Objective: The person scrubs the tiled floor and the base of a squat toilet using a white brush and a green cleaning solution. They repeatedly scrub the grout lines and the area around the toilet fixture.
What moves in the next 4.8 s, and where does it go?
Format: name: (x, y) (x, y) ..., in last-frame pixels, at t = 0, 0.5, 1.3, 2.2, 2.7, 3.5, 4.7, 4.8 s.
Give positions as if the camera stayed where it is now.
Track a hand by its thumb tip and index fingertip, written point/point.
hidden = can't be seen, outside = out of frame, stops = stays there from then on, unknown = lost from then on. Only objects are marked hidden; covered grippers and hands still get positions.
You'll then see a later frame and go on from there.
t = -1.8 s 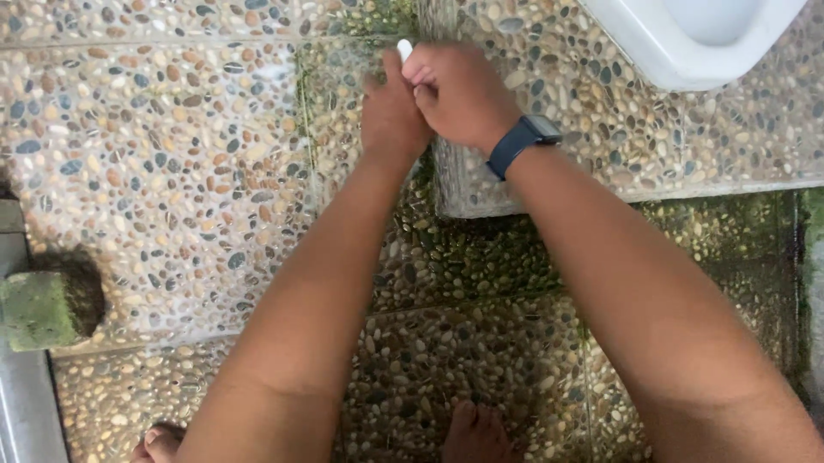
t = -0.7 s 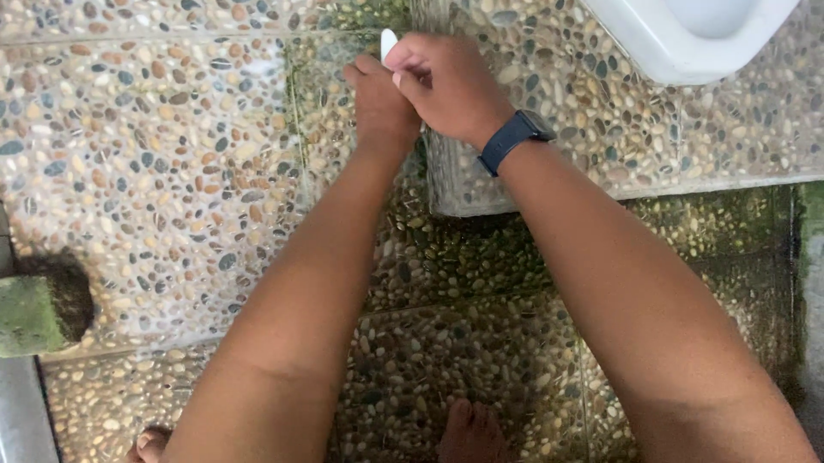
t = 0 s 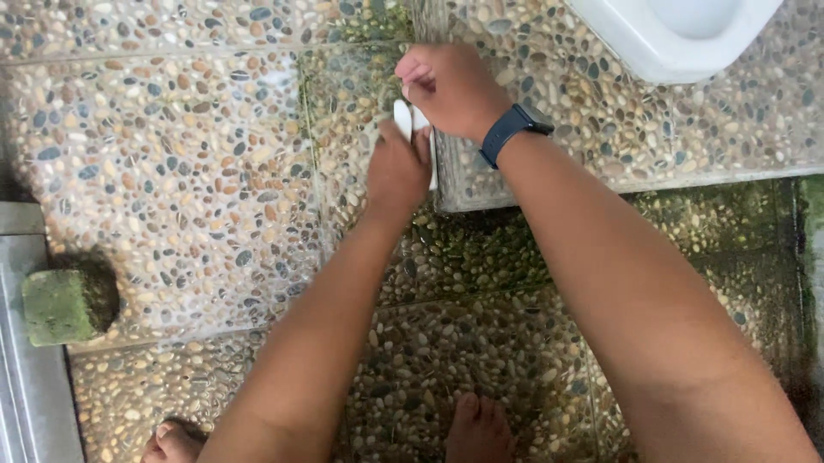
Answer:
white scrub brush: (413, 131) (420, 158) (397, 75) (404, 69) (398, 75) (396, 72) (394, 60) (393, 43)
left hand: (425, 130)/(392, 130) (421, 154)/(395, 142) (411, 85)/(374, 74) (417, 80)/(388, 79) (408, 85)/(379, 82) (414, 79)/(382, 86) (408, 82)/(374, 71) (402, 76)/(373, 61)
right hand: (405, 85)/(402, 73) (403, 87)/(400, 76) (410, 85)/(403, 78) (420, 85)/(407, 77) (419, 80)/(404, 70) (417, 86)/(406, 78) (412, 83)/(398, 71) (411, 80)/(394, 58)

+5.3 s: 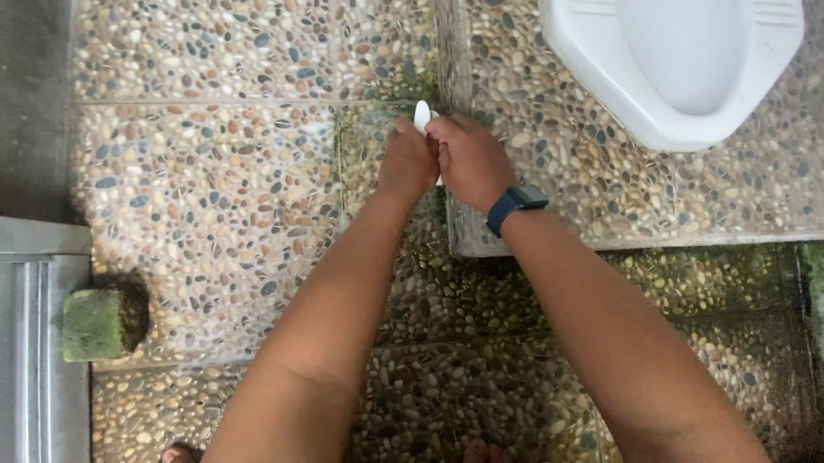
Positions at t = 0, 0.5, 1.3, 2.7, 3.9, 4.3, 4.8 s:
white scrub brush: (426, 127) (411, 135) (399, 109) (331, 139) (382, 113) (385, 82) (405, 81)
left hand: (440, 144)/(412, 127) (401, 124)/(398, 134) (315, 161)/(320, 145) (292, 149)/(299, 96) (343, 152)/(354, 94) (338, 149)/(356, 113) (356, 143)/(369, 106)
right hand: (443, 141)/(433, 134) (419, 150)/(428, 117) (400, 142)/(415, 82) (345, 165)/(314, 111) (385, 143)/(387, 74) (385, 116)/(388, 41) (399, 111)/(416, 42)

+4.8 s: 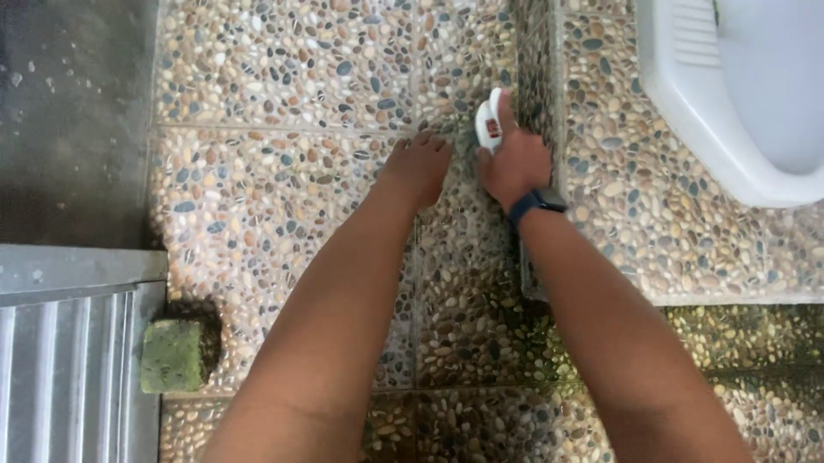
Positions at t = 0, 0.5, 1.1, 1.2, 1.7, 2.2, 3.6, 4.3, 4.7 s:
white scrub brush: (492, 123) (482, 122) (468, 143) (473, 136) (493, 133) (510, 85) (511, 138) (514, 144) (517, 86)
left hand: (431, 179)/(446, 142) (430, 184)/(446, 147) (457, 147)/(460, 120) (464, 131)/(459, 103) (475, 126)/(476, 125) (495, 112)/(490, 94) (509, 139)/(504, 128) (494, 157)/(501, 142) (495, 95)/(505, 80)
right hand: (482, 152)/(510, 86) (473, 154)/(497, 87) (470, 173)/(483, 112) (471, 168)/(486, 118) (474, 157)/(507, 110) (504, 100)/(520, 57) (489, 144)/(508, 126) (490, 148)/(521, 130) (523, 70)/(479, 111)

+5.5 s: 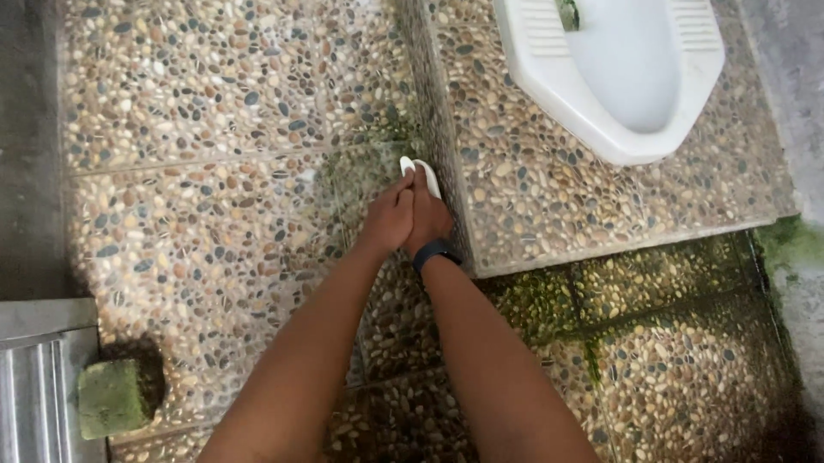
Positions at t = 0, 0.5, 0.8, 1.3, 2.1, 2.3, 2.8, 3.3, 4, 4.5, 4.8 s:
white scrub brush: (420, 180) (423, 206) (429, 231) (431, 235) (427, 217) (421, 172) (406, 124) (418, 187) (406, 121) (425, 201) (414, 169)
left hand: (410, 191)/(411, 179) (405, 215)/(408, 201) (411, 243)/(415, 225) (420, 251)/(421, 229) (414, 233)/(414, 206) (408, 189)/(408, 173) (389, 125)/(393, 117) (405, 198)/(405, 181) (390, 122)/(392, 113) (414, 207)/(414, 195) (399, 179)/(401, 166)
right hand: (421, 168)/(404, 211) (408, 206)/(420, 192) (417, 231)/(418, 227) (418, 246)/(433, 215) (411, 226)/(428, 198) (406, 175)/(416, 161) (406, 114)/(386, 158) (399, 198)/(420, 168) (401, 112)/(382, 143) (402, 209)/(425, 183) (409, 169)/(399, 163)

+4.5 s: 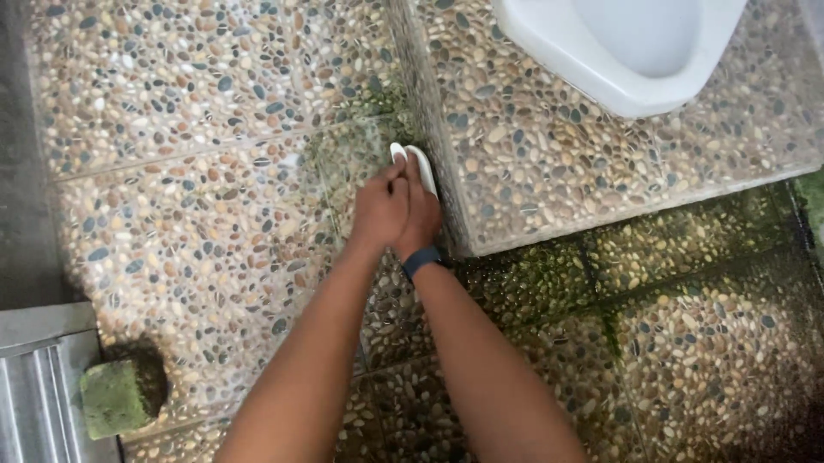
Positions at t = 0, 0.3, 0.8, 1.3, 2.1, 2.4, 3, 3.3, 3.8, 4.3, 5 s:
white scrub brush: (413, 168) (401, 136) (377, 78) (403, 153) (397, 100) (396, 99) (362, 137) (357, 109) (319, 101) (336, 63) (362, 13)
left hand: (402, 175)/(402, 162) (385, 146)/(387, 132) (356, 76)/(363, 63) (385, 159)/(388, 148) (381, 101)/(382, 94) (379, 95)/(380, 89) (350, 147)/(342, 117) (306, 150)/(291, 99) (327, 146)/(271, 56) (330, 107)/(291, 10) (357, 64)/outside
right hand: (390, 178)/(414, 150) (396, 136)/(387, 130) (370, 69)/(358, 117) (401, 139)/(378, 183) (383, 100)/(389, 86) (386, 92)/(381, 125) (353, 143)/(364, 124) (353, 115)/(370, 90) (306, 104)/(327, 83) (336, 63)/(331, 43) (365, 14)/outside

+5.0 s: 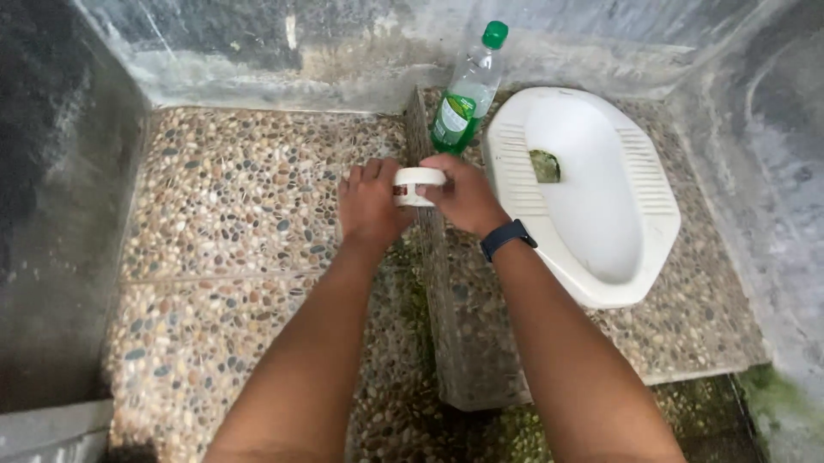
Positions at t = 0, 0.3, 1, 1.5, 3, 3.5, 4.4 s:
white scrub brush: (417, 186) (415, 183) (407, 162) (372, 121) (474, 187) (457, 145) (457, 128)
plastic bottle of green cleaning liquid: (469, 94) (469, 94) (469, 94) (435, 102) (385, 162) (385, 162) (400, 134)
left hand: (408, 216)/(397, 173) (402, 207)/(391, 168) (398, 189)/(385, 148) (379, 157)/(346, 114) (456, 213)/(451, 158) (438, 205)/(426, 177) (424, 141)/(392, 97)
right hand: (420, 190)/(422, 167) (424, 186)/(430, 161) (447, 130)/(487, 112) (433, 118)/(450, 97) (482, 190)/(488, 179) (457, 166)/(457, 128) (454, 151)/(464, 105)

